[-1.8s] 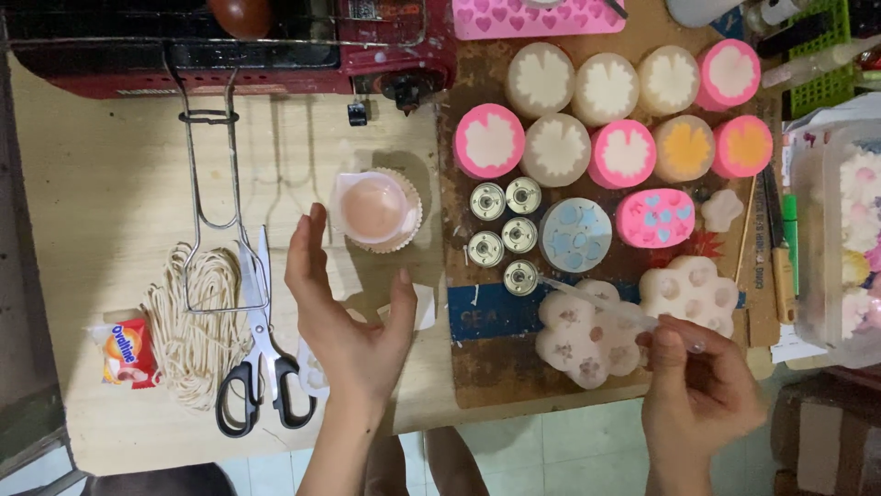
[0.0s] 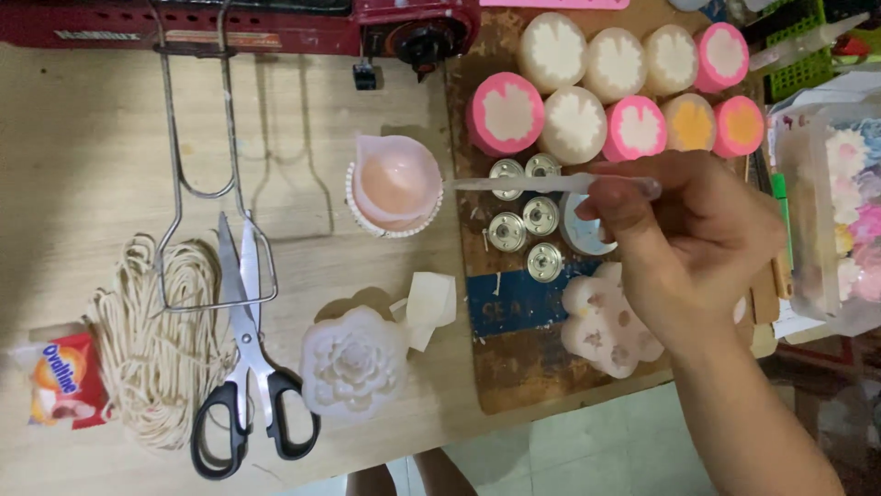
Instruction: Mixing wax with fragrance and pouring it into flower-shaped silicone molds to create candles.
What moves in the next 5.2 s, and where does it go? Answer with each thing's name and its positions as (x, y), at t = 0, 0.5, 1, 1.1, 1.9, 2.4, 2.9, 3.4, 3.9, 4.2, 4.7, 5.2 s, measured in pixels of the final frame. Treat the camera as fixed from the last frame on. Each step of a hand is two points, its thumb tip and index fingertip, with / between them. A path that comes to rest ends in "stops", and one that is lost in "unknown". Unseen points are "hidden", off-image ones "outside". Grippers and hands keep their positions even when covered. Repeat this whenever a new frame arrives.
clear plastic pipette: (553, 185) (552, 225) (738, 293) (735, 285) (788, 257) stops
small translucent pouring cup: (395, 179) (395, 179) (395, 179) (395, 179) (395, 179) (402, 190) (466, 174) (685, 198) hidden outside outside (515, 116)
right hand: (609, 189)/(616, 188) (614, 245)/(609, 239) (764, 328)/(761, 318) (753, 324)/(751, 313) outside/(770, 411) (420, 238)/(424, 143) (471, 237)/(492, 138) (642, 290)/(710, 115) unknown

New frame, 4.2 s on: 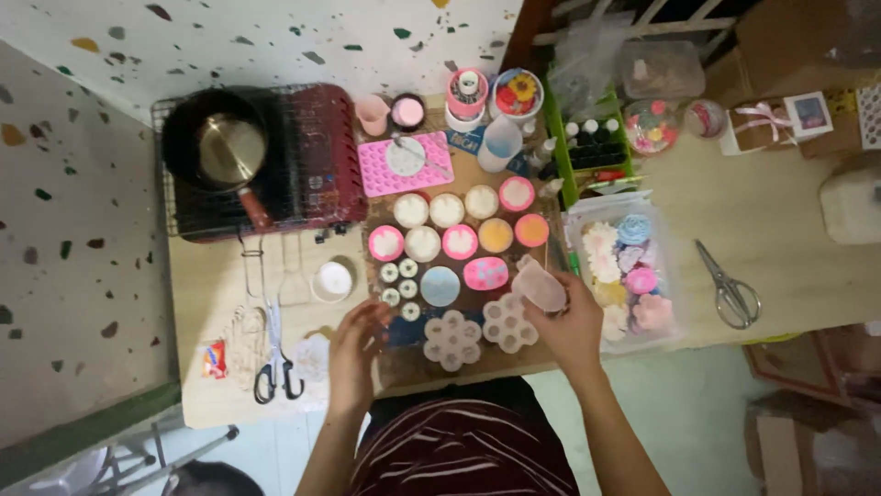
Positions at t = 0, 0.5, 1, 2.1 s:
small translucent pouring cup: (540, 287) (449, 288) (319, 271) (379, 244)
left hand: (360, 315)/(373, 299) (320, 358)/(331, 344) (281, 374)/(295, 364) (463, 310)/(457, 302)
right hand: (527, 299)/(555, 272) (445, 308)/(456, 272) (337, 299)/(333, 255) (589, 161)/(597, 150)

